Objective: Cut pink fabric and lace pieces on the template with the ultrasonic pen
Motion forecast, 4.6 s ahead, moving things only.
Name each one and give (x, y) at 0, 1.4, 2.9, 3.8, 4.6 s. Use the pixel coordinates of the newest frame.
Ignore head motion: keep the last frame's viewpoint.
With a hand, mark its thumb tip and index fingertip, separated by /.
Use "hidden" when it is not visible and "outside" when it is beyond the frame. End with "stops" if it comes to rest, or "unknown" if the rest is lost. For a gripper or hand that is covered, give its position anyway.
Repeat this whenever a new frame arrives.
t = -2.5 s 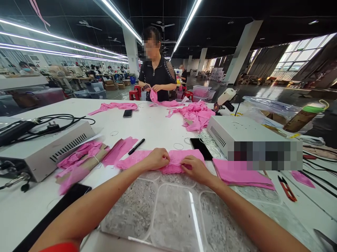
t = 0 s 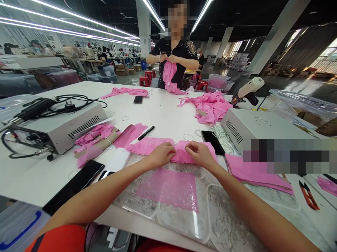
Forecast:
pink lace piece: (185, 152) (250, 171) (251, 221) stops
pink fabric panel: hidden hidden (252, 165) (257, 213) (263, 213)
pink fabric panel: hidden hidden hidden (265, 218) (277, 221)
left hand: (174, 153)/(176, 156) (218, 173)/(217, 175) (243, 166)/(239, 161) (228, 217)/(230, 226) (227, 227)/(231, 227)
right hand: (186, 148)/(186, 151) (294, 177)/(294, 180) (262, 174)/(256, 169) (295, 238)/(279, 230) (245, 229)/(241, 233)

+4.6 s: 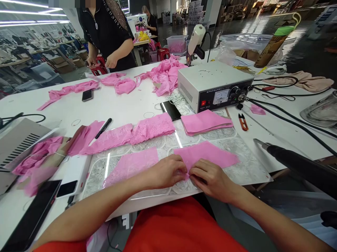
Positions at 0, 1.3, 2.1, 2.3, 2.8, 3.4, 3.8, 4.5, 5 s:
pink fabric panel: (204, 155) (197, 155) (145, 162) (152, 164) (143, 165) (141, 165) (139, 167) stops
left hand: (182, 178)/(185, 176) (175, 171)/(178, 175) (133, 157)/(136, 164) (137, 170)/(137, 166) (120, 172)/(125, 167) (117, 170)/(123, 164) (113, 179)/(121, 169) (109, 177)/(119, 165) (110, 177)/(120, 168)
right hand: (193, 173)/(190, 178) (217, 157)/(212, 156) (134, 171)/(124, 178) (163, 155)/(163, 155) (156, 151)/(155, 153) (159, 159)/(156, 164) (159, 167)/(156, 175) (158, 171)/(155, 176) (158, 175)/(154, 179)

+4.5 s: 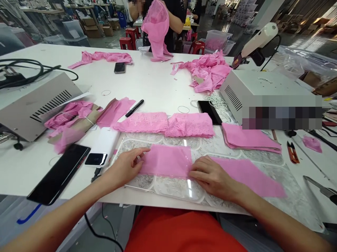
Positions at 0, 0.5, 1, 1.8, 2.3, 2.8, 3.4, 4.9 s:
black ultrasonic pen: (326, 194) (326, 194) (326, 194) (326, 194) outside outside outside outside
left hand: (140, 160)/(149, 151) (141, 161)/(150, 155) (153, 166)/(163, 157) (154, 166)/(163, 155) (242, 177)/(253, 174) (255, 181)/(274, 184) (269, 187)/(282, 186) (268, 193)/(295, 186)
right hand: (194, 172)/(190, 177) (195, 177)/(189, 179) (186, 151)/(183, 150) (218, 155)/(218, 157) (336, 216)/(336, 211) outside outside outside

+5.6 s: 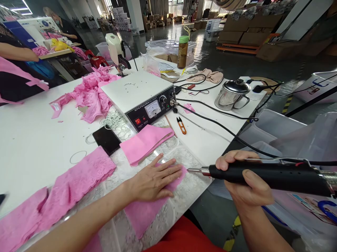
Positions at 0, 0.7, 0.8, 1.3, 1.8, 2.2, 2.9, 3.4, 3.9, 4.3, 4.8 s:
black ultrasonic pen: (266, 176) (263, 175) (264, 176) (246, 194) (211, 233) outside outside outside outside outside outside
left hand: (174, 198)/(185, 171) (174, 197)/(185, 172) (174, 197)/(185, 173) (152, 204)/(161, 190) (132, 246)/(145, 225) outside/(145, 228) outside/(141, 222) outside/(142, 223) outside/(143, 224) outside/(144, 224) outside
right hand: (246, 170)/(239, 159) (238, 168)/(234, 163) (239, 170)/(235, 162) (246, 185)/(240, 172) unknown

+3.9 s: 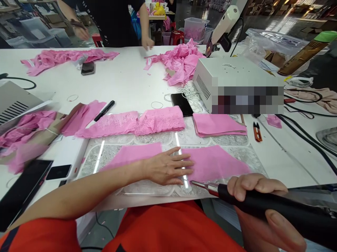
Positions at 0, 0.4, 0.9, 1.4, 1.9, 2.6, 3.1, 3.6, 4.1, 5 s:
black ultrasonic pen: (276, 206) (272, 206) (247, 198) (224, 189) (222, 186) (221, 189) (222, 188) (219, 187) (213, 189) (135, 175)
left hand: (183, 184)/(191, 174) (183, 184)/(192, 174) (151, 173)/(162, 165) (143, 185)/(155, 174) (147, 189)/(159, 171) (146, 192)/(158, 178) (145, 193)/(157, 179) unknown
right hand: (275, 216)/(262, 190) (267, 214)/(257, 196) unknown

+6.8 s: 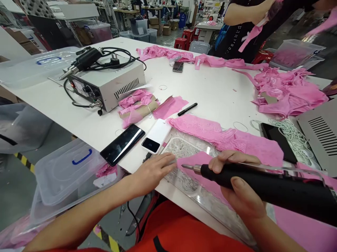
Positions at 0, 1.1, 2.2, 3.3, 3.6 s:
black ultrasonic pen: (266, 186) (246, 174) outside outside outside
left hand: (159, 169)/(176, 166) (166, 172)/(176, 168) (243, 205)/(248, 192) (244, 210)/(252, 195) (245, 210)/(251, 195)
right hand: (234, 177)/(232, 162) (215, 166)/(216, 163) outside outside outside

